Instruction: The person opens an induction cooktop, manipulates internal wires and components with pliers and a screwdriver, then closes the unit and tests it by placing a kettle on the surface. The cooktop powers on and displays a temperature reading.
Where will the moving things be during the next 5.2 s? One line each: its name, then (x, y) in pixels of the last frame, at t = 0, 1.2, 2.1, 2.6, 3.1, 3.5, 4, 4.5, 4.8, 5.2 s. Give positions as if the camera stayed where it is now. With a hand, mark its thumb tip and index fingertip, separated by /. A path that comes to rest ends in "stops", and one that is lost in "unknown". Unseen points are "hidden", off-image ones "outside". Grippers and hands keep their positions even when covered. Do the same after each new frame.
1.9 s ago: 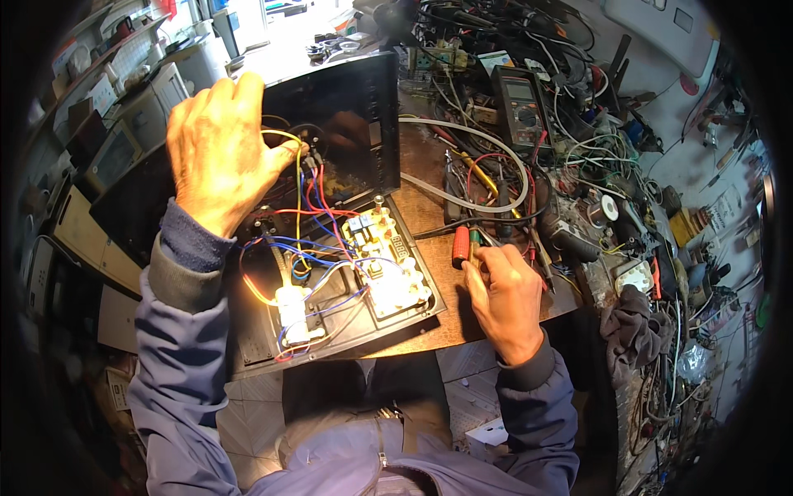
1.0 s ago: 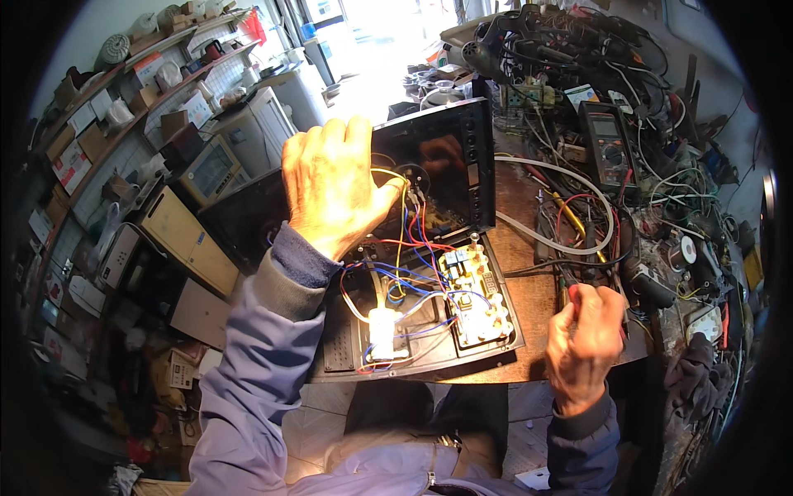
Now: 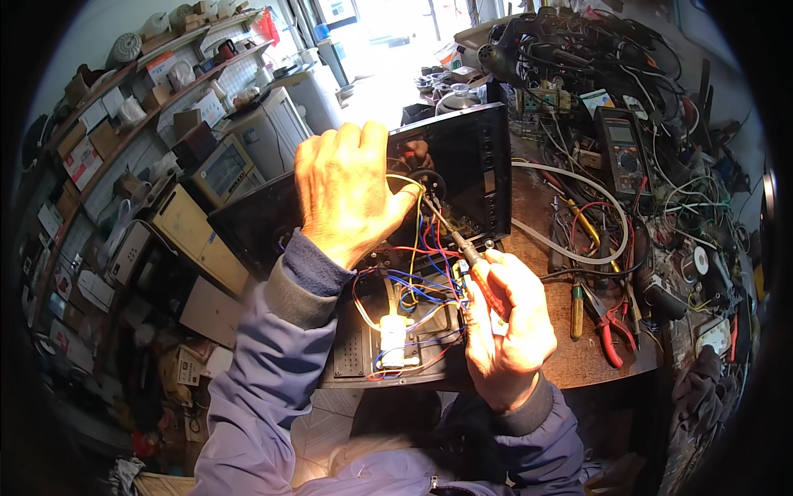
black cooktop with glass top panel and spout: (372, 190) (369, 192) (371, 192) (371, 191) (366, 193) (357, 198) (354, 211) (359, 209) (359, 205) (366, 196)
red-handled screwdriver: (481, 269) (455, 273) (458, 272) (463, 271) (459, 270) (464, 269) (469, 262) (466, 276) stops
right hand: (470, 288)/(492, 263) (450, 298)/(461, 272) (451, 288)/(465, 274) (460, 287)/(468, 276) (449, 286)/(466, 274) (456, 284)/(476, 263) (468, 283)/(486, 269) (460, 286)/(481, 268) (460, 286)/(485, 263) (448, 288)/(475, 271)

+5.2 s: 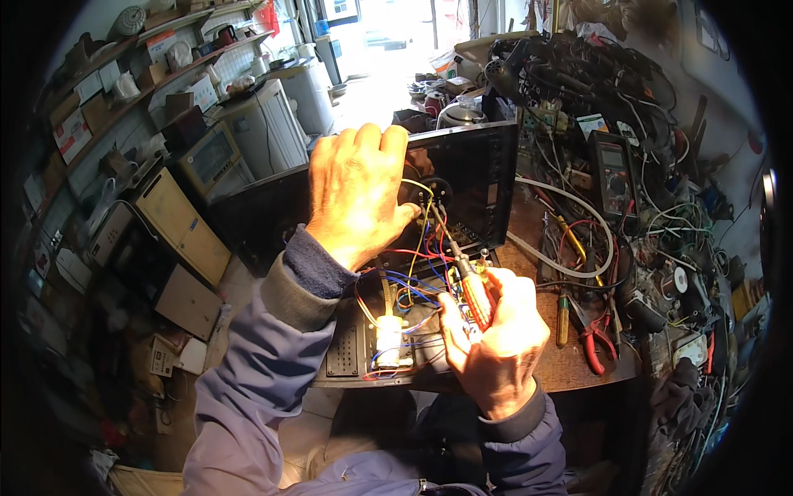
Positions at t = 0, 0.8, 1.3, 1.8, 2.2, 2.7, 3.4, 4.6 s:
red-handled screwdriver: (470, 278) (462, 280) (465, 275) (447, 275) (445, 275) (469, 281) (463, 265) (469, 276)
left hand: (405, 202)/(400, 139) (403, 204)/(397, 139) (401, 203)/(395, 139) (391, 201)/(386, 129) (391, 196)/(384, 124) (396, 199)/(391, 129) (398, 202)/(393, 137) (402, 202)/(396, 140)
right hand: (452, 291)/(479, 276) (450, 290)/(466, 281) (453, 288)/(470, 278) (450, 284)/(472, 284) (461, 286)/(473, 297) (467, 292)/(486, 279) (465, 299)/(478, 266) (459, 283)/(470, 279)

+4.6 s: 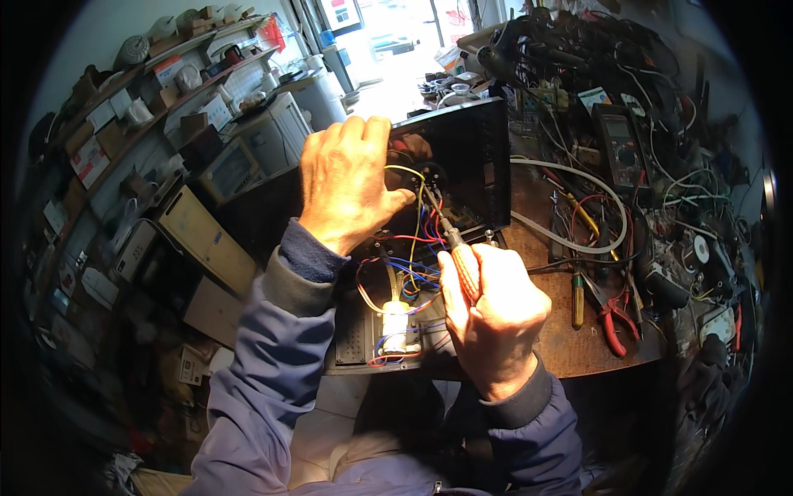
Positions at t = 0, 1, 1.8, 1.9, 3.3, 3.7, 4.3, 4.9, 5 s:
black cooktop with glass top panel and spout: (372, 186) (372, 180) (369, 185) (372, 190) (361, 287) (374, 303) (363, 299) (370, 303) (371, 303)
red-handled screwdriver: (461, 252) (505, 282) (596, 255) (595, 252) (554, 274) stops
left hand: (399, 189)/(384, 130) (391, 188)/(376, 121) (392, 179)/(387, 119) (386, 173)/(389, 120) (188, 316)/(248, 271) (213, 302)/(261, 274) (232, 306)/(254, 257) (271, 315)/(285, 275) (271, 312)/(284, 274)
right hand: (452, 260)/(462, 255) (490, 291)/(518, 283) (590, 255)/(601, 234) (593, 252)/(601, 231) (554, 159)/(537, 192) (567, 228)/(544, 210) (552, 275)/(538, 235) (519, 326)/(519, 275) (515, 331)/(515, 280)

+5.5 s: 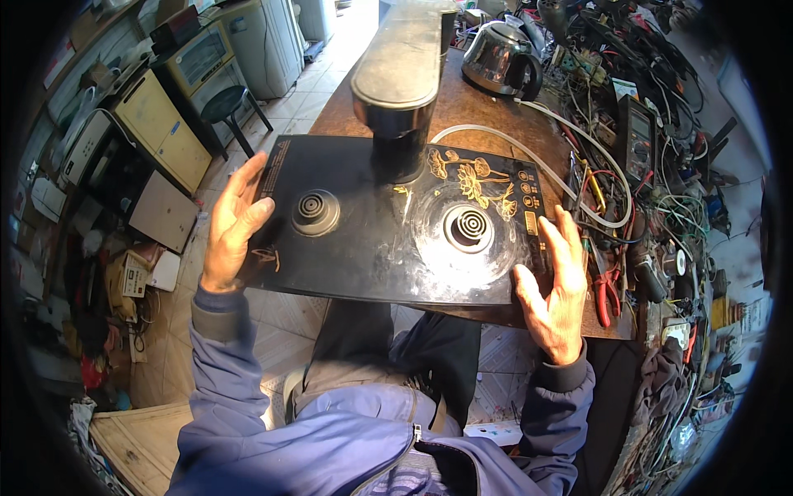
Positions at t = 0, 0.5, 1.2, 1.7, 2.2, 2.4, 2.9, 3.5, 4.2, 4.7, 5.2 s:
black cooktop with glass top panel and spout: (394, 221) (394, 219) (400, 233) (406, 230) (420, 213) (422, 214) (416, 223) (403, 240) (394, 219) (396, 225) (391, 214)
left hand: (263, 200)/(264, 156) (267, 199)/(271, 160) (261, 212)/(260, 173) (261, 206)/(260, 165) (280, 180)/(290, 145) (269, 185)/(284, 145) (265, 196)/(259, 164) (279, 176)/(282, 199) (299, 153)/(289, 172) (272, 198)/(271, 204) (303, 154)/(310, 150)
right hand: (523, 269)/(546, 220) (521, 262)/(543, 216) (536, 271)/(548, 230) (537, 275)/(551, 237) (538, 277)/(549, 242) (542, 276)/(551, 242) (535, 291)/(545, 261) (531, 262)/(525, 282) (505, 286)/(504, 299) (515, 265)/(514, 276) (511, 267)/(515, 269)

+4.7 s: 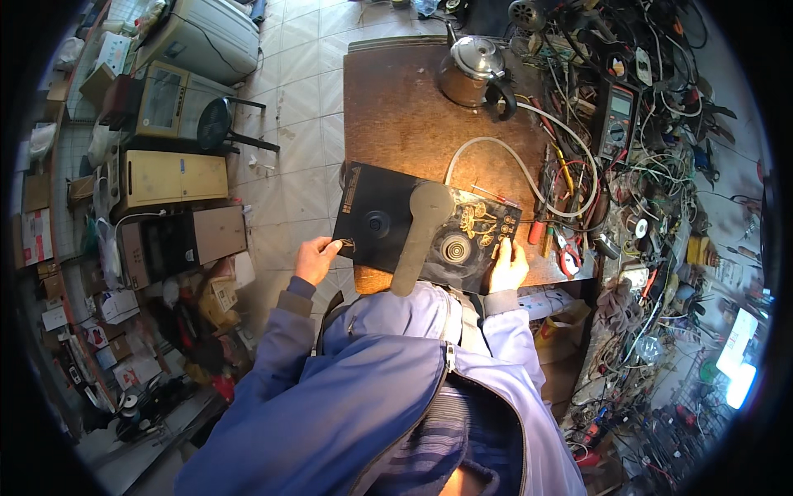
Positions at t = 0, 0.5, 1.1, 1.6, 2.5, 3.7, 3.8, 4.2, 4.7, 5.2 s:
black cooktop with glass top panel and spout: (424, 231) (419, 232) (412, 240) (407, 244) (421, 226) stops
left hand: (338, 242)/(335, 238) (343, 209)/(343, 196) (332, 211)/(330, 196) (330, 206)/(328, 193) (338, 202)/(337, 197) (332, 207)/(330, 202) (337, 200)/(337, 192) (342, 194)/(342, 180) (340, 199)/(339, 185) (338, 199)/(335, 185)
right hand: (505, 240)/(508, 239) (501, 245)/(506, 239) (488, 260)/(497, 254) (480, 271)/(491, 260) (482, 275)/(490, 271) (488, 268)/(493, 263) (491, 261)/(496, 257) (491, 262)/(496, 255) (489, 267)/(495, 259) (489, 269)/(495, 261)

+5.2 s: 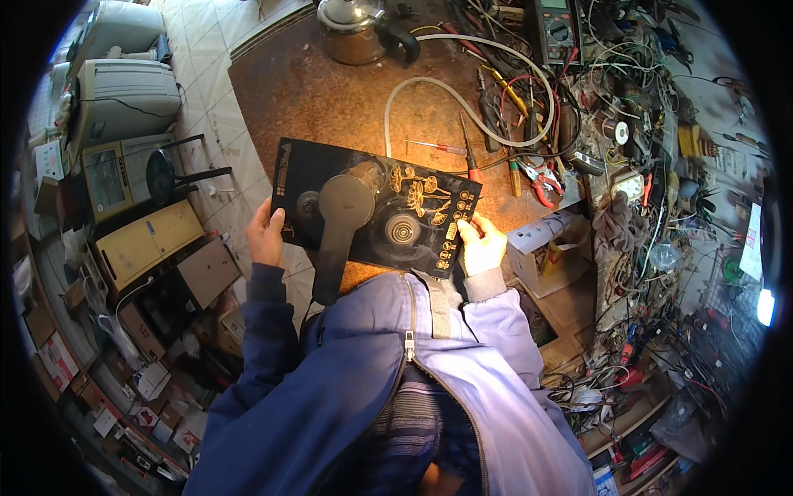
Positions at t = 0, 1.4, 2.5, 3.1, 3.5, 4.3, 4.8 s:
black cooktop with glass top panel and spout: (372, 208) (369, 179) (364, 169) (374, 178) (376, 176) (368, 179) (368, 179)
steel kettle with black handle: (357, 30) (357, 30) (357, 30) (357, 30) (357, 30) (362, 26) (369, 10)
left hand: (280, 210)/(274, 196) (279, 149)/(280, 146) (309, 190)/(312, 186) (335, 227)/(339, 226) (344, 229)/(344, 229) (336, 248)/(299, 227) (346, 235)/(295, 199)
right hand: (460, 225)/(465, 213) (433, 232)/(439, 223) (439, 207)/(440, 193) (458, 179)/(461, 172) (483, 171)/(492, 175) (388, 39)/(404, 28) (402, 47)/(411, 46)

